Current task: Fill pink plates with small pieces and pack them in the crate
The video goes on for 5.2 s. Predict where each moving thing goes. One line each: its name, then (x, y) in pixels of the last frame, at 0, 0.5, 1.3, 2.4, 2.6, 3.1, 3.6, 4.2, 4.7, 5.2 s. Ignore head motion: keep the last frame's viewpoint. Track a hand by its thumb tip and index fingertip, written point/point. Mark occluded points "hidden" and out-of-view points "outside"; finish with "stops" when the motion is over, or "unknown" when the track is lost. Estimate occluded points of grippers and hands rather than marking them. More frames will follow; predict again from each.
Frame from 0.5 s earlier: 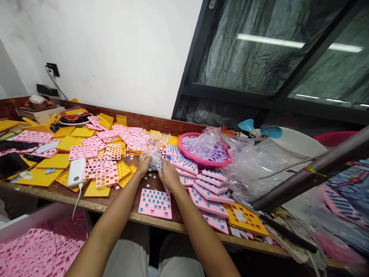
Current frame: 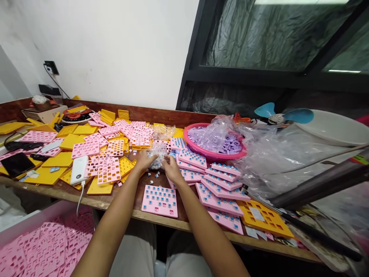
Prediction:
right hand: (163, 161)/(162, 156) (162, 166)/(159, 164) (161, 160)/(164, 150) (158, 176)/(156, 177) (158, 177)/(156, 177) (159, 174)/(156, 174) (161, 206)/(161, 205) (163, 205)/(163, 206) (163, 214)/(160, 208) (160, 180)/(156, 179)

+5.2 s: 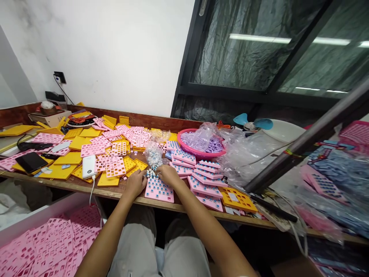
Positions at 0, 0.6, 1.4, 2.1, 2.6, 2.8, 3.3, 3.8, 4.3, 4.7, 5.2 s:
pink plate with blue pieces: (160, 189) (160, 189) (160, 189) (160, 189) (162, 189) (163, 187) (179, 192) (184, 192) stops
stack of filled pink plates: (207, 181) (207, 181) (207, 181) (207, 181) (207, 181) (207, 181) (205, 182) (211, 179) (211, 182) (204, 189) (193, 194)
left hand: (145, 177)/(147, 174) (146, 178)/(147, 176) (162, 200)/(161, 182) (162, 201)/(161, 182) (164, 199)/(162, 178) (165, 197)/(162, 177) (182, 202)/(179, 184) (188, 203)/(184, 184) (189, 204)/(186, 182) (188, 202)/(184, 180) (190, 206)/(188, 181)
right hand: (160, 174)/(156, 173) (164, 176)/(163, 174) (172, 200)/(168, 196) (171, 198)/(168, 198) (195, 201)/(193, 193) (205, 198)/(216, 183) (202, 194)/(211, 171) (221, 189)/(217, 173) (223, 190)/(219, 178) (221, 197)/(212, 183) (205, 202)/(202, 192)

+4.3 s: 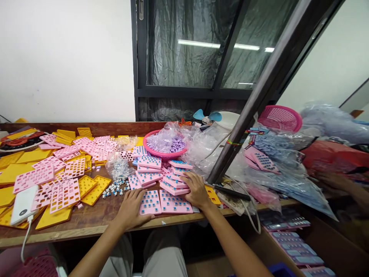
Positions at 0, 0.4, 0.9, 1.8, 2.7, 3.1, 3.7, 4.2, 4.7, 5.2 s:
stack of filled pink plates: (176, 182) (169, 192) (156, 203) (178, 253) outside outside outside outside outside outside
left hand: (152, 215)/(149, 191) (152, 214)/(146, 188) (147, 221)/(146, 192) (160, 227)/(167, 218) outside/(180, 264) outside/(185, 256) (171, 269)/(176, 244) outside/(215, 268) outside/(200, 263) (189, 272)/(189, 255)
right hand: (185, 189)/(180, 177) (183, 197)/(172, 186) (165, 210)/(160, 200) (193, 276)/(206, 242) outside outside outside/(219, 265) outside outside outside

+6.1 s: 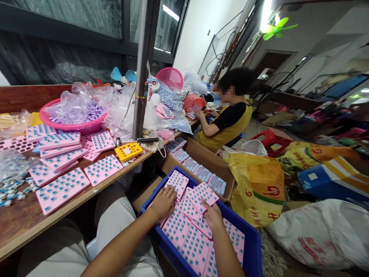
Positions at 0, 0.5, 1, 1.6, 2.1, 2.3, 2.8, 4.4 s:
pink plate with blue pieces: (63, 189) (63, 189) (63, 191) (57, 190) (60, 196) (70, 193) (83, 193) (164, 208)
stack of filled pink plates: (202, 200) (197, 202) hidden hidden hidden hidden (189, 203) (189, 203)
pink plate with blue pieces: (103, 169) (103, 169) (103, 169) (102, 169) (85, 181) (76, 184) (86, 186) (165, 202)
left hand: (177, 208)/(178, 193) (160, 205)/(162, 191) (79, 193)/(67, 177) (63, 201)/(53, 177) (83, 201)/(58, 171) (77, 203)/(63, 173) (83, 203)/(67, 180) (163, 232)/(158, 201)
right hand: (202, 199)/(205, 195) (199, 203)/(198, 202) unknown

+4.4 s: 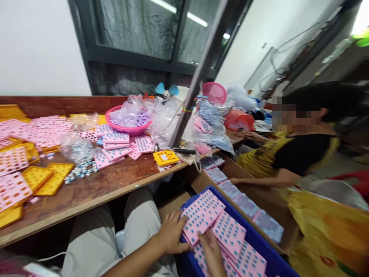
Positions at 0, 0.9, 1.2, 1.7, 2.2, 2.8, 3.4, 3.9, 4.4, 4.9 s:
pink plate with blue pieces: (144, 144) (141, 144) (148, 149) (147, 186) (164, 201) (206, 265) (207, 260) hidden hidden hidden
pink plate with blue pieces: (116, 138) (119, 138) (121, 140) (144, 174) (177, 204) (214, 257) (211, 254) (212, 257) hidden hidden
pink plate with blue pieces: hidden hidden hidden (112, 148) (112, 148) (112, 148) (112, 148) (112, 148) (111, 148) (120, 157)
left hand: (193, 252)/(188, 217) (119, 145)/(116, 135) (120, 146)/(118, 140) (144, 186)/(142, 178) (117, 178)/(117, 173) (109, 181)/(107, 174) (110, 182)/(108, 175) (109, 179)/(106, 171) (106, 177)/(104, 168) (113, 176)/(103, 162)

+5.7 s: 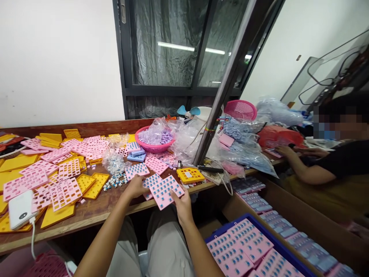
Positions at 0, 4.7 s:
pink plates with blue pieces: (150, 183) (144, 172)
left hand: (150, 189)/(148, 180) (148, 176)/(139, 157)
right hand: (173, 190)/(179, 184) (190, 215)/(187, 196)

